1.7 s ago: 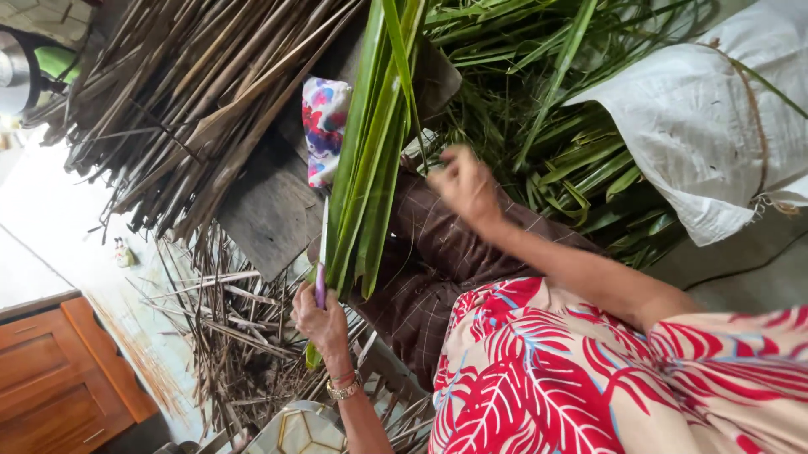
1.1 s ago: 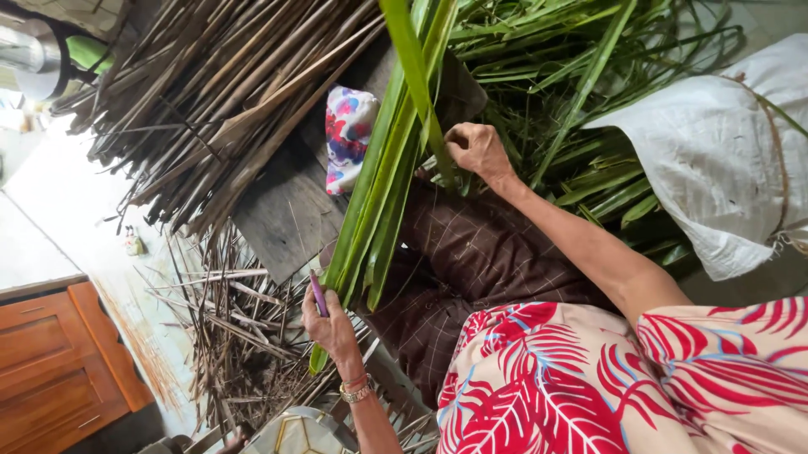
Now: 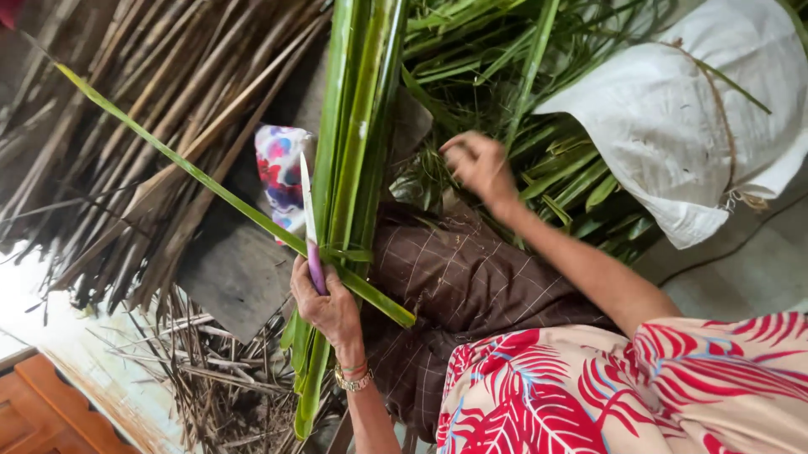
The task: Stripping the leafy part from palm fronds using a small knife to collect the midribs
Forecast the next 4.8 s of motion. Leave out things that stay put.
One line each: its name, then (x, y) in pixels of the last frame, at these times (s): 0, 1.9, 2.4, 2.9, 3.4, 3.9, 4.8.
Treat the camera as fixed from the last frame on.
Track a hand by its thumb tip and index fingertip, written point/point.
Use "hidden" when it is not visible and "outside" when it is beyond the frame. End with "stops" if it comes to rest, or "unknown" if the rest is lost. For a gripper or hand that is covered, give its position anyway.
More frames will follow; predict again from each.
small knife with purple handle: (312, 237) (358, 199) (433, 236) (430, 241) (443, 250) (458, 246) (519, 204)
green palm leaflet with midrib: hidden (465, 79) (606, 97) outside (650, 23) (604, 77) (431, 142)
narrow green palm leaflet: (234, 202) (216, 250) stops
left hand: (329, 264)/(314, 260) (390, 226)/(376, 226) (479, 271)/(451, 255) (498, 289)/(483, 275) (497, 294)/(488, 292) (487, 302)/(487, 289) (449, 234)/(451, 226)

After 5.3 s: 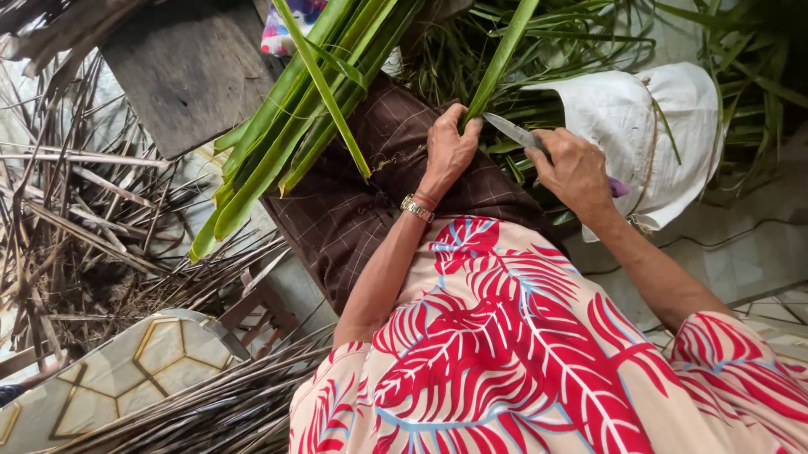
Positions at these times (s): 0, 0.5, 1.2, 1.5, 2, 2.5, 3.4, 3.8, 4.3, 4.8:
small knife with purple handle: (540, 146) (535, 137) (537, 82) (634, 10) outside (526, 89) (550, 72) (489, 125) (474, 127) (470, 133)
green palm leaflet with midrib: (505, 53) (510, 33) outside (589, 36) outside outside outside outside outside outside
leafy strip of palm leaflet: hidden hidden hidden hidden (492, 38) (528, 25) (612, 24) hidden hidden hidden
left hand: (476, 121)/(475, 119) (473, 121)/(472, 115) (479, 142)/(477, 140) (449, 173)/(445, 173) (415, 137)/(399, 130) (484, 105)/(484, 104) (478, 92)/(487, 99) (476, 122)/(486, 127) (467, 128)/(473, 127) (453, 137)/(460, 140)
right hand: (529, 152)/(534, 135) (526, 138)/(535, 138) (536, 78)/(537, 84) (642, 17)/(637, 25) outside (511, 73)/(498, 84) (543, 71)/(555, 70) (496, 137)/(488, 107) (479, 134)/(474, 112) (469, 128)/(465, 110)

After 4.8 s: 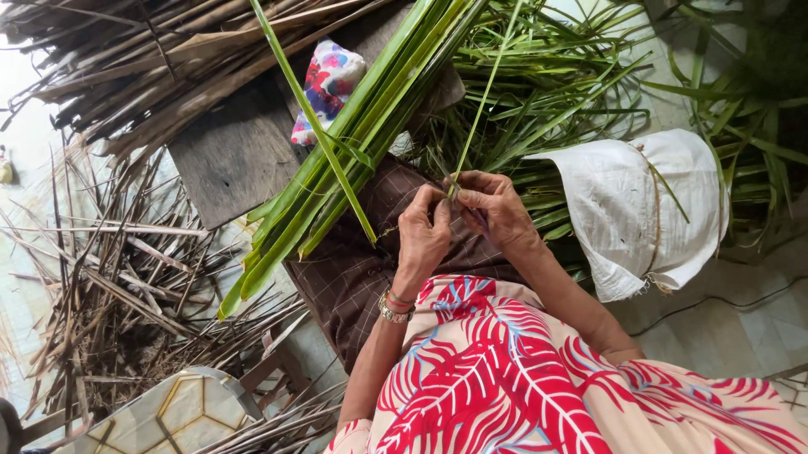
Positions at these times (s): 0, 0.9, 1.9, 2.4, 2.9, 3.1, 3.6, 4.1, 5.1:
small knife with purple handle: (462, 197) (493, 168) (523, 134) (522, 132) (567, 95) (504, 121) (438, 189) (489, 132) (487, 139)
green palm leaflet with midrib: (490, 86) (486, 126) (484, 149) (479, 140) (397, 158) (427, 109) (482, 88) (485, 99) (477, 130)
left hand: (446, 202)/(452, 204) (434, 246)/(436, 248) (356, 323)/(357, 328) (332, 327)/(333, 334) (285, 336)/(287, 338) (353, 244)/(357, 247) (432, 188)/(434, 189) (430, 218)/(433, 222) (398, 258)/(399, 263)
right hand: (461, 192)/(456, 178) (487, 138)/(480, 133) (523, 103)/(513, 98) (519, 98)/(509, 90) (567, 74)/(567, 68) (503, 124)/(503, 109) (443, 198)/(435, 174) (490, 114)/(481, 105) (487, 126)/(477, 117)

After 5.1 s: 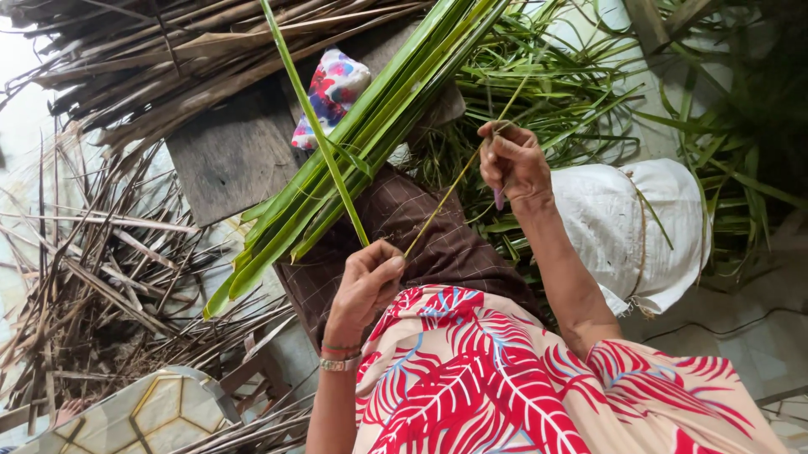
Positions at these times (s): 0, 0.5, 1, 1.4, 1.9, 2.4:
small knife with purple handle: (494, 151) (507, 137) (459, 171) (472, 162) (486, 151) (497, 144)
green palm leaflet with midrib: (486, 141) (479, 152) (453, 169) (437, 203) (422, 224) (429, 220)
left hand: (400, 259)/(401, 264) (389, 273)/(390, 281) (427, 212)/(432, 209) (426, 224)/(431, 227) (394, 271)/(396, 274) (389, 288)/(388, 287)
right hand: (495, 139)/(486, 130) (510, 120)/(500, 112) (458, 175)/(452, 163) (472, 155)/(464, 146) (488, 135)/(478, 131) (499, 129)/(489, 123)

